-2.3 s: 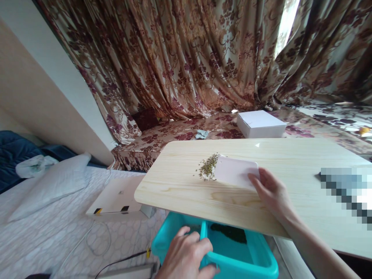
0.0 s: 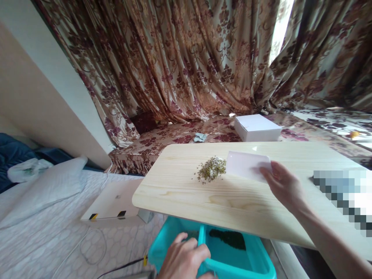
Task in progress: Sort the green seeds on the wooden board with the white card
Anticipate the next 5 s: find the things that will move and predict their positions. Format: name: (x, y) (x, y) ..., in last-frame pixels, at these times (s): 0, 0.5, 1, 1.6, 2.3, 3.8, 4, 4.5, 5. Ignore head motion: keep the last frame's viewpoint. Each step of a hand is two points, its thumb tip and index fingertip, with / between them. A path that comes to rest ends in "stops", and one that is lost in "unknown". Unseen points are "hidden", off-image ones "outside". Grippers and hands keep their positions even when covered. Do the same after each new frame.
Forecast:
white plastic card: (249, 167) (237, 166) (238, 170) (246, 175) (244, 175) (244, 178) (244, 177) stops
right hand: (258, 168)/(259, 166) (246, 166)/(245, 164) (249, 170)/(248, 168) (257, 176)/(257, 175) (256, 177)/(255, 175) (256, 179)/(255, 177) (257, 179)/(256, 177) stops

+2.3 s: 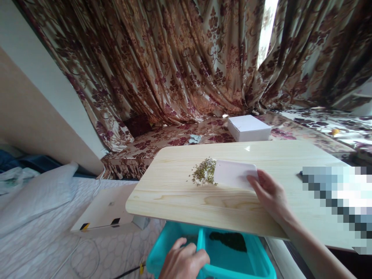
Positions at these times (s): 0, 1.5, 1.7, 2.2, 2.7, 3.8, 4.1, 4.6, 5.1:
white plastic card: (236, 174) (236, 177) (236, 177) (240, 174) (238, 176) (230, 178) (226, 180) (226, 216) (238, 173)
teal two-compartment plastic caddy: (208, 253) (208, 255) (207, 254) (206, 253) (207, 254) (199, 252) (197, 251) (199, 251) (213, 257)
left hand: (203, 277)/(205, 266) outside/(206, 268) outside/(205, 268) outside/(205, 266) outside/(205, 266) (200, 278)/(199, 265) (198, 277)/(197, 264) outside/(199, 264) outside/(212, 267)
right hand: (247, 176)/(246, 174) (247, 178)/(246, 176) (248, 178)/(247, 176) (251, 176)/(251, 174) (250, 177)/(249, 175) (241, 179)/(241, 177) (236, 181)/(236, 177) (241, 206)/(235, 201) (247, 173)/(248, 170)

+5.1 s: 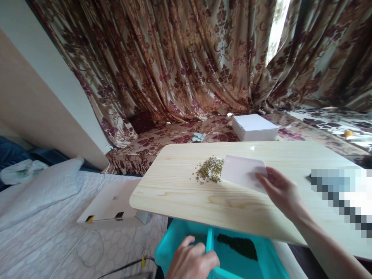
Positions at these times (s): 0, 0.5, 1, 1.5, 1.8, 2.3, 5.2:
white plastic card: (245, 173) (223, 170) (239, 169) (238, 172) (251, 171) (242, 175) (258, 181)
teal two-compartment plastic caddy: (216, 256) (214, 255) (216, 254) (218, 252) (218, 249) (220, 252) (215, 248)
pile of green seeds: (210, 170) (203, 172) (209, 170) stops
left hand: outside/(215, 266) outside/(213, 266) outside/(215, 266) (219, 272)/(214, 264) (217, 267)/(216, 260) (222, 275)/(218, 265) (217, 277)/(214, 261)
right hand: (254, 173)/(255, 170) (231, 171)/(231, 168) (246, 171)/(248, 167) (248, 172)/(249, 169) (262, 172)/(262, 169) (251, 175)/(251, 173) (274, 186)/(274, 183)

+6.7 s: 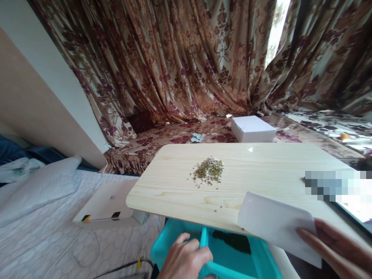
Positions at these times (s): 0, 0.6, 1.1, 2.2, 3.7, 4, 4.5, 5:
white plastic card: (278, 226) (239, 201) (252, 180) (241, 180) (229, 181) (221, 192) (241, 184) (241, 176)
teal two-compartment plastic caddy: (211, 253) (201, 250) (201, 249) (201, 249) (195, 246) (192, 246) (203, 250) (204, 252)
left hand: outside/(209, 265) (201, 278)/(198, 261) (201, 275)/(200, 261) (200, 276)/(200, 258) (194, 273)/(193, 259) (191, 273)/(191, 259) (202, 278)/(200, 262) (204, 278)/(202, 263)
right hand: (305, 229)/(306, 222) (251, 202)/(252, 197) (266, 181)/(266, 177) (252, 180)/(252, 178) (239, 179)/(239, 179) (232, 190)/(233, 191) (252, 185)/(254, 181) (251, 177)/(252, 175)

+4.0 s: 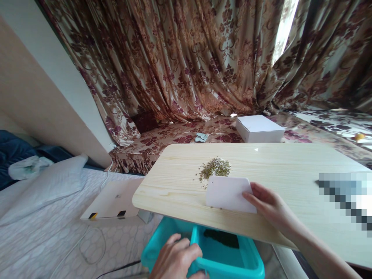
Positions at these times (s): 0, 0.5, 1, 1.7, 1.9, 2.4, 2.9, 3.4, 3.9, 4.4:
white plastic card: (230, 194) (252, 185) (251, 177) (252, 178) (252, 182) (248, 180) (245, 179) (243, 181) (237, 189) (240, 195)
teal two-compartment plastic caddy: (200, 249) (211, 253) (213, 256) (211, 255) (211, 255) (208, 253) (207, 252) stops
left hand: (199, 276)/(200, 262) outside/(209, 266) outside/(211, 267) outside/(211, 266) outside/(209, 266) outside/(206, 267) outside/(205, 263) outside/(205, 262) (206, 278)/(205, 260) (205, 278)/(205, 264)
right hand: (242, 192)/(242, 193) (264, 187)/(265, 183) (262, 179)/(263, 176) (265, 181)/(266, 178) (264, 182)/(265, 179) (260, 181)/(261, 179) (257, 179)/(258, 177) (255, 180)/(257, 180) (248, 187)/(246, 187) (256, 196)/(252, 194)

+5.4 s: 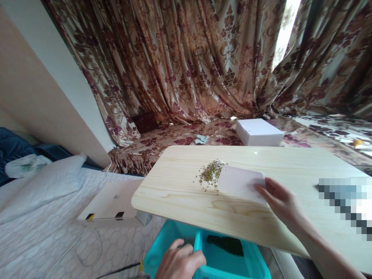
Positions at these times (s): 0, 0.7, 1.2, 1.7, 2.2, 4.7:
white plastic card: (242, 184) (243, 186) (242, 187) (240, 185) (238, 186) (255, 182)
teal two-compartment plastic caddy: (203, 255) (205, 255) (205, 256) (205, 256) (203, 254) (221, 268)
left hand: outside/(202, 267) outside/(203, 267) outside/(203, 269) outside/(203, 268) outside/(202, 266) outside
right hand: (253, 185)/(254, 182) (254, 188)/(255, 185) (252, 188)/(253, 186) (251, 186)/(254, 185) (249, 185)/(249, 185) (266, 185)/(267, 186)

